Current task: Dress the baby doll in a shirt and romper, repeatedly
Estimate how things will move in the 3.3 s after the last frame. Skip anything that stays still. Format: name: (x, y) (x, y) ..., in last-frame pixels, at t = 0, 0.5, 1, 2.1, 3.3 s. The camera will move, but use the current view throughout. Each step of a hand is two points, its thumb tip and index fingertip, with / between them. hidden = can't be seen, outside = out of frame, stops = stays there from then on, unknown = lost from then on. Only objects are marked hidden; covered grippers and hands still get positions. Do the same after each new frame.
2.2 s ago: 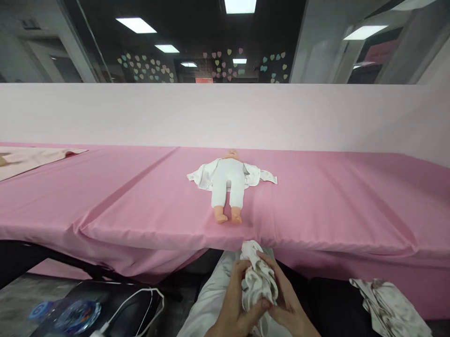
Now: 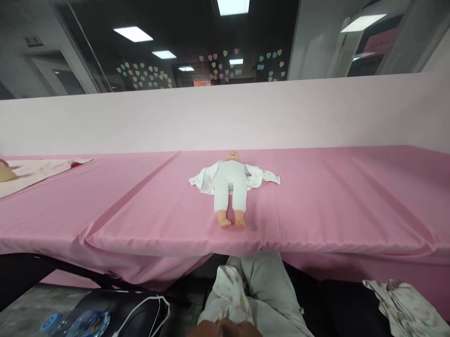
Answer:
white patterned baby pants: (229, 296) (247, 301) (281, 311) (318, 334) (260, 250)

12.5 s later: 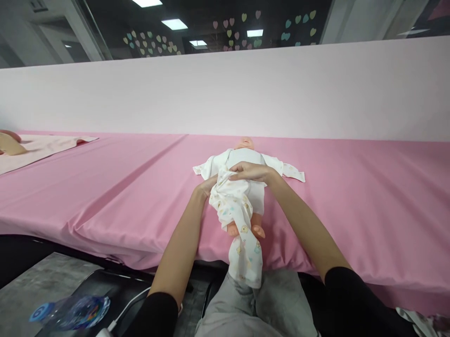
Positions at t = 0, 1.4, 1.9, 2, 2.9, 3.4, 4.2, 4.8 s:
white patterned baby pants: (236, 211) (241, 203) (240, 202) (240, 200) stops
left hand: (230, 174)/(236, 174) (241, 176)/(245, 175) (244, 182)/(247, 177) (242, 176)/(246, 174) (242, 180)/(246, 171) (242, 180)/(242, 167) (244, 187)/(247, 165) (245, 188)/(248, 167)
right hand: (230, 183)/(230, 183) (244, 185)/(242, 182) (248, 174)/(244, 175) (243, 183)/(240, 178) (249, 184)/(245, 174) (249, 181)/(246, 172) (249, 180)/(245, 175) (252, 183)/(249, 173)

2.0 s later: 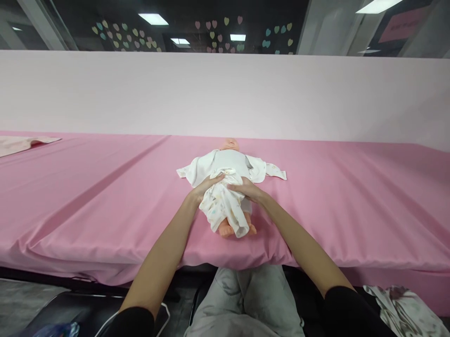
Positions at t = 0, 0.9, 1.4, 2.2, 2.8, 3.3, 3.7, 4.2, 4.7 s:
white patterned baby pants: (225, 201) (222, 198) (225, 197) (225, 197) (226, 198) (224, 196) (223, 197) (222, 198) (214, 197)
left hand: (227, 177)/(230, 175) (226, 181)/(230, 172) (227, 181)/(227, 168) (228, 188)/(231, 166) (229, 189)/(233, 167) (223, 185)/(232, 167) (221, 179)/(229, 169) (217, 173)/(226, 169) (210, 170)/(217, 168)
right hand: (227, 184)/(225, 179) (233, 184)/(230, 175) (233, 182)/(230, 173) (234, 180)/(229, 175) (237, 183)/(233, 173) (234, 183)/(231, 172) (247, 184)/(239, 176) (251, 192)/(237, 183) (240, 197)/(230, 183)

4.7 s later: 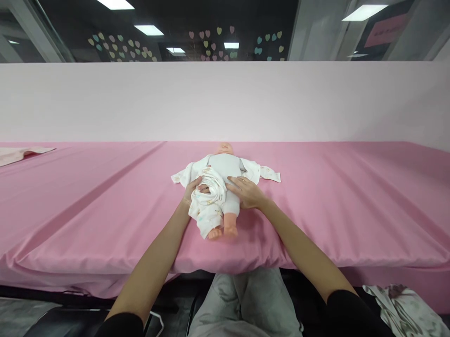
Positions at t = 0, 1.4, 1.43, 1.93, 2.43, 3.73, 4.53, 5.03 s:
white patterned baby pants: (207, 201) (217, 202) (217, 202) (226, 205) (227, 207) (228, 198) (235, 208) (230, 205)
left hand: (204, 175)/(210, 172) (217, 179)/(219, 169) (218, 179)/(220, 170) (227, 192)/(229, 183) (235, 191)/(230, 174) (259, 222)/(259, 222) (240, 181)/(240, 181) (227, 175)/(231, 179)
right hand: (234, 201)/(224, 186) (230, 193)/(222, 187) (229, 194)/(222, 187) (230, 188)/(230, 181) (228, 190)/(226, 185) (245, 184)/(250, 186) (244, 185)/(248, 184) (244, 180)/(240, 179)

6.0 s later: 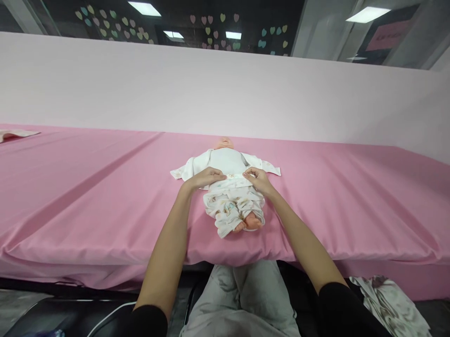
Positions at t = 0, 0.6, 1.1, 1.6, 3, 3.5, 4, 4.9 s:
white patterned baby pants: (232, 201) (233, 204) (231, 200) (233, 197) (237, 197) (239, 193) (234, 192) (231, 198)
left hand: (229, 178)/(218, 183) (217, 185)/(211, 183) (221, 172)/(216, 177) (224, 167)/(221, 168) (216, 168)/(210, 177) (217, 164)/(221, 168) (213, 161)/(212, 165) (209, 159)/(212, 166)
right hand: (243, 173)/(245, 176) (238, 182)/(245, 184) (224, 169)/(228, 170) (228, 170)/(234, 172) (238, 165)/(249, 172) (246, 160)/(251, 167) unknown

